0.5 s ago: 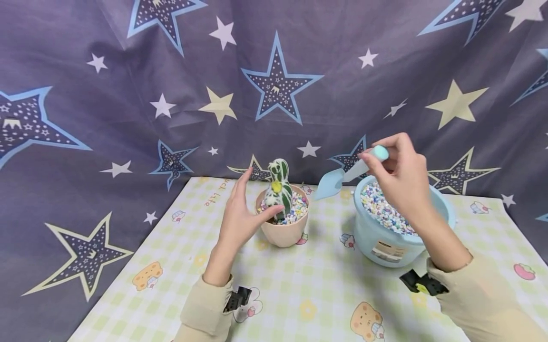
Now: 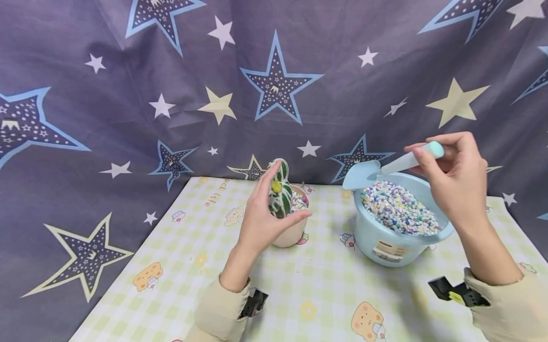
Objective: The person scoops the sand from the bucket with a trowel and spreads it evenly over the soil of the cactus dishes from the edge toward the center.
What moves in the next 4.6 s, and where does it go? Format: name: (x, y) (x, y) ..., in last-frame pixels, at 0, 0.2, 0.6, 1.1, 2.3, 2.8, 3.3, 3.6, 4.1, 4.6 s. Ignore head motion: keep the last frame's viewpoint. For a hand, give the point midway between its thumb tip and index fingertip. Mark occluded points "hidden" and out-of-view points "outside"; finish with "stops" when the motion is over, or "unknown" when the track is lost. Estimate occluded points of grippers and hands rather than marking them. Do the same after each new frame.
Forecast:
light blue plastic trowel: (390, 167) (403, 169) (430, 176) (460, 183) (456, 186) (443, 181) (448, 190) (462, 198) (437, 197) (441, 197)
left hand: (288, 185) (301, 188) (332, 196) (361, 205) (365, 211) (365, 210) (365, 209) (364, 210) (364, 210) (360, 208)
right hand: (409, 146) (423, 147) (456, 152) (480, 153) (464, 159) (446, 155) (453, 161) (479, 173) (454, 179) unknown

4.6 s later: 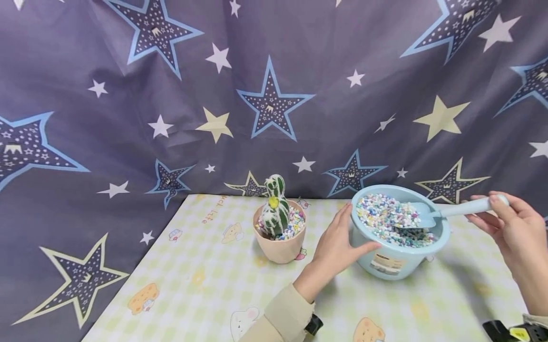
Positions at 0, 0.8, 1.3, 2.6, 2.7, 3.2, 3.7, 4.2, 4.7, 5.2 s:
light blue plastic trowel: (433, 207) (440, 207) (413, 203) (338, 207) (337, 208) (336, 208) (336, 205) (334, 204) (333, 205) (328, 206)
left hand: (356, 219) (285, 191) (243, 195) (258, 221) stops

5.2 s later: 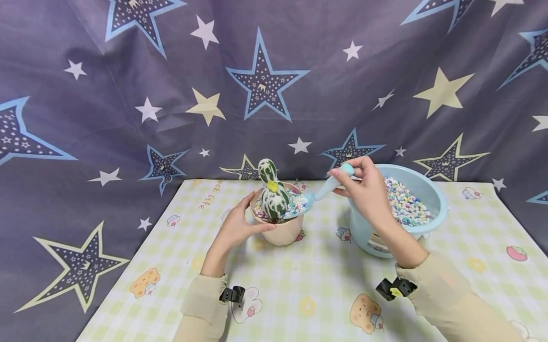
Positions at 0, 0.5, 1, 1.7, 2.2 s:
light blue plastic trowel: (324, 190) (317, 189) (311, 189) (313, 182) (382, 159)
right hand: (329, 169) (320, 167) (309, 168) (308, 155) (389, 128)

